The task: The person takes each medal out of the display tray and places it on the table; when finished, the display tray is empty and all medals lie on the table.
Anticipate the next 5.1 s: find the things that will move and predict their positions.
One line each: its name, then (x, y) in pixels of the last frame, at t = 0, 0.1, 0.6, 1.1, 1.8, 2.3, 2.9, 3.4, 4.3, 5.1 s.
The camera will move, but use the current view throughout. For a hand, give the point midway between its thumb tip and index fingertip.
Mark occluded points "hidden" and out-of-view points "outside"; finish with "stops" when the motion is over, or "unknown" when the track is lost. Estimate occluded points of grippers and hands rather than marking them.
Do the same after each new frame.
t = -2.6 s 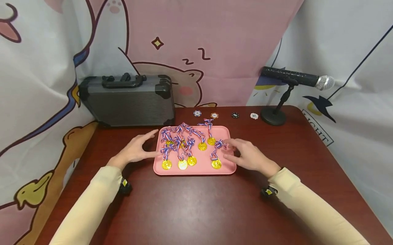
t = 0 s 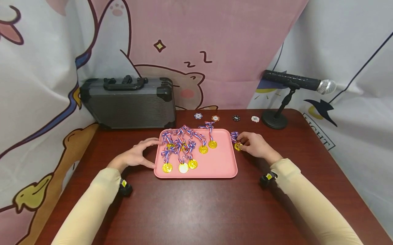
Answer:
gold medal with striped ribbon: (212, 144) (212, 144) (212, 144) (216, 144) (250, 116) (253, 131) (249, 146) stops
right hand: (244, 143) (244, 141) (216, 144) (217, 145) (254, 115) (258, 130) (254, 145) (252, 145) (212, 147) (208, 149)

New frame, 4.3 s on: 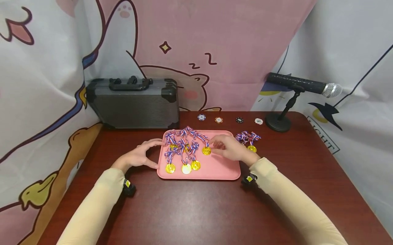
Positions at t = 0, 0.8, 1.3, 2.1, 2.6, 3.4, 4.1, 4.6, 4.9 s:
gold medal with striped ribbon: (207, 151) (210, 149) (225, 136) (273, 128) (261, 148) stops
right hand: (215, 148) (211, 150) (228, 135) (279, 128) (267, 146) (263, 144) (210, 157) (199, 164) (199, 167)

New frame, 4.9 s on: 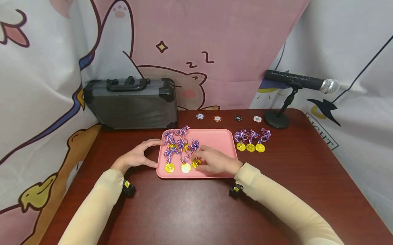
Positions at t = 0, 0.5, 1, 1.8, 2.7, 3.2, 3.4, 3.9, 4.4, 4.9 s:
gold medal with striped ribbon: (196, 163) (212, 154) (254, 130) (272, 141) (269, 148) stops
right hand: (198, 166) (214, 155) (259, 128) (278, 140) (276, 143) (239, 140) (220, 146) (191, 164) (189, 170) (193, 172)

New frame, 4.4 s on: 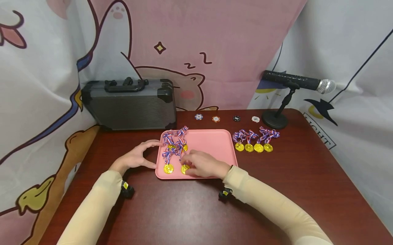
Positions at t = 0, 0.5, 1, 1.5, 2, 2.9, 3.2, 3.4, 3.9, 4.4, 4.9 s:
gold medal with striped ribbon: (185, 169) (190, 169) (206, 155) (245, 129) (244, 156) (241, 162) stops
right hand: (187, 170) (192, 173) (207, 155) (249, 128) (248, 154) (246, 160) (239, 152) (223, 150) (188, 149) (187, 150) (194, 148)

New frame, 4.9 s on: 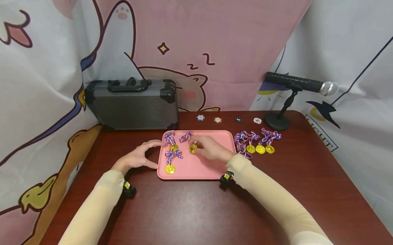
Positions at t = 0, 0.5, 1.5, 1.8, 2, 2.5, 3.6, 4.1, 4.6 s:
gold medal with striped ribbon: (193, 148) (216, 138) (261, 148) (260, 159) (258, 163) stops
right hand: (195, 148) (221, 136) (267, 147) (265, 158) (262, 162) (261, 163) (189, 160) (173, 167) (177, 170)

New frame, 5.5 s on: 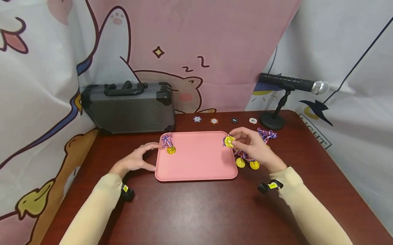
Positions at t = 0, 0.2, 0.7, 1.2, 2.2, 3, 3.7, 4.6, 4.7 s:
gold medal with striped ribbon: (230, 142) (246, 137) (267, 152) (263, 162) hidden (262, 165) stops
gold medal with striped ribbon: (171, 150) (171, 150) (171, 150) (171, 150) (171, 150) (170, 150) (176, 151) (234, 144) (243, 144)
right hand: (235, 139) (253, 136) (273, 150) (269, 161) (212, 145) (175, 149) (178, 151) (237, 143) (246, 142)

